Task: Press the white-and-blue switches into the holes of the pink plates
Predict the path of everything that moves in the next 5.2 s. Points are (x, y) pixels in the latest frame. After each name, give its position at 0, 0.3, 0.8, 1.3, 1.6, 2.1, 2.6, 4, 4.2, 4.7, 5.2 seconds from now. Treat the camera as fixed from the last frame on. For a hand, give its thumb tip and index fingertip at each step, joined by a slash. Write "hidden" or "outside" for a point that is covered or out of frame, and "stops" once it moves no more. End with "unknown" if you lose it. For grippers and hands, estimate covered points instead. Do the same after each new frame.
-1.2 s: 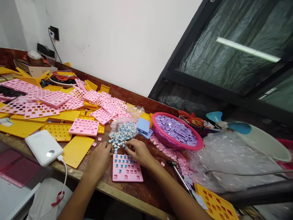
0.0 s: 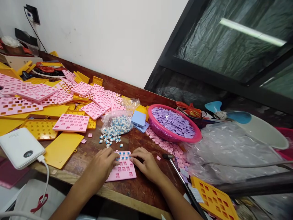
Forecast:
pink plate with square holes: (120, 166) (119, 166) (119, 166) (117, 165) (116, 164) (115, 165) (115, 165) (113, 166) (114, 165) (116, 164) (117, 165)
left hand: (116, 160)/(119, 160) (125, 165)/(125, 165) (122, 163)/(120, 164) (120, 161)/(119, 162) (119, 168)/(121, 165) (107, 151)/(112, 148) (106, 149)/(108, 146) (98, 176)/(105, 177) (101, 176)/(107, 181) (106, 177)/(113, 183) (109, 179)/(116, 184)
right hand: (131, 158)/(128, 157) (130, 158)/(128, 158) (120, 146)/(116, 144) (126, 159)/(122, 159) (125, 162)/(120, 161) (123, 163)/(121, 163) (123, 163)/(120, 163) (117, 173)/(114, 171) (117, 170)/(116, 169) (118, 170)/(116, 167) (120, 172)/(116, 169)

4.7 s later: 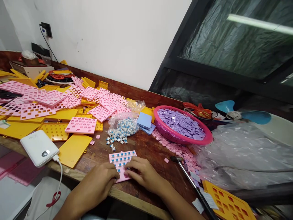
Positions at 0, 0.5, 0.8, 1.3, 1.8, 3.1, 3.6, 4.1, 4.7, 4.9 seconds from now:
left hand: (114, 177)/(122, 184) (118, 179)/(125, 185) (116, 181)/(122, 187) (113, 180)/(117, 186) (113, 180)/(119, 182) (105, 148)/(113, 144) (105, 148)/(108, 146) (132, 170)/(132, 171) (132, 169)/(132, 172) (131, 168)/(131, 170)
right hand: (126, 171)/(124, 169) (128, 174)/(124, 170) (127, 173)/(129, 171) (126, 173)/(127, 173) (127, 170)/(126, 172) (117, 151)/(117, 149) (121, 146)/(118, 147) (135, 172)/(136, 164) (138, 165)/(136, 165) (138, 163)/(137, 164)

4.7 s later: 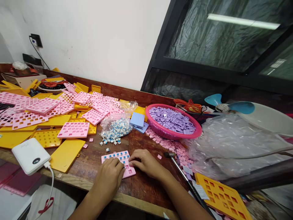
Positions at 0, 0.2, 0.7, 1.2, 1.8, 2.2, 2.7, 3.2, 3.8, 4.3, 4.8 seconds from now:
left hand: (123, 168)/(124, 170) (123, 166)/(123, 169) (123, 165)/(122, 168) (100, 146)/(104, 142) (102, 152)/(107, 150) (112, 170)/(121, 167) (115, 174)/(119, 174) (116, 172)/(118, 176) (116, 174)/(117, 177) (105, 152)/(107, 146) (114, 165)/(114, 152)
right hand: (129, 163)/(128, 163) (129, 161)/(128, 163) (128, 162)/(128, 161) (109, 150)/(104, 153) (122, 154)/(120, 154) (123, 162)/(123, 161) (124, 166)/(123, 165) (125, 164)/(124, 166) (123, 163)/(124, 165) (118, 143)/(117, 144) (125, 172)/(124, 173)

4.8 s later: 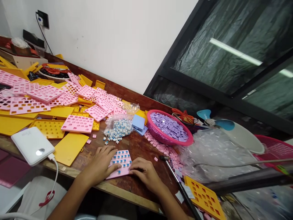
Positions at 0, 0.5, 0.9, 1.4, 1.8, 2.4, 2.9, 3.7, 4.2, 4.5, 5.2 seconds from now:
pink plate with square holes: (118, 164) (120, 164) (142, 154) (150, 151) stops
pink plate with square holes: (78, 123) (78, 123) (78, 123) (82, 129) (90, 140) (119, 166) (118, 166) (120, 166) (122, 167) (122, 167) (125, 166)
left hand: (119, 164)/(119, 151) (118, 161)/(117, 149) (90, 139)/(90, 132) (83, 140)/(87, 131) (92, 149)/(99, 144) (111, 153)/(116, 149) (104, 146)/(109, 148) (110, 153)/(117, 150) (113, 155)/(119, 151) (112, 154)/(118, 152) (107, 148)/(111, 140)
right hand: (130, 171)/(128, 171) (131, 171)/(129, 172) (152, 160)/(151, 161) (120, 148)/(119, 147) (119, 144)/(116, 139) (126, 141)/(124, 140) (116, 158)/(113, 157) (113, 153)/(115, 153) (117, 154)/(115, 154) (117, 155)/(115, 155) (125, 144)/(123, 144)

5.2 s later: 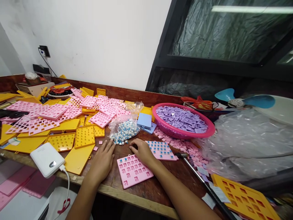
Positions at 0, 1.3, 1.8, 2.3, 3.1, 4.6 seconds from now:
left hand: (112, 153)/(116, 144) (121, 164)/(127, 166) (118, 166)/(122, 167) (119, 162)/(123, 164) (117, 162)/(122, 162) (115, 145)/(118, 144)
right hand: (131, 146)/(129, 147) (128, 159)/(127, 158) (126, 158)/(124, 156) (129, 147)/(126, 146) (133, 158)/(128, 158) (130, 150)/(128, 147)

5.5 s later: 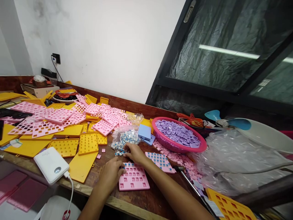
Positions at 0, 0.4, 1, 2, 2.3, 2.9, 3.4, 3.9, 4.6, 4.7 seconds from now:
left hand: (124, 169)/(125, 168) (124, 167)/(125, 170) (127, 167)/(127, 170) (125, 168)/(125, 169) (116, 162)/(120, 153) (116, 164)/(121, 160) (128, 171)/(134, 165) (127, 171)/(133, 170) (126, 172)/(132, 174) (127, 172)/(132, 173)
right hand: (125, 155)/(124, 151) (136, 166)/(134, 163) (137, 167)/(136, 165) (127, 156)/(126, 154) (125, 155)/(122, 154) (140, 167)/(138, 166) (141, 164)/(139, 164) (138, 166)/(136, 167) stops

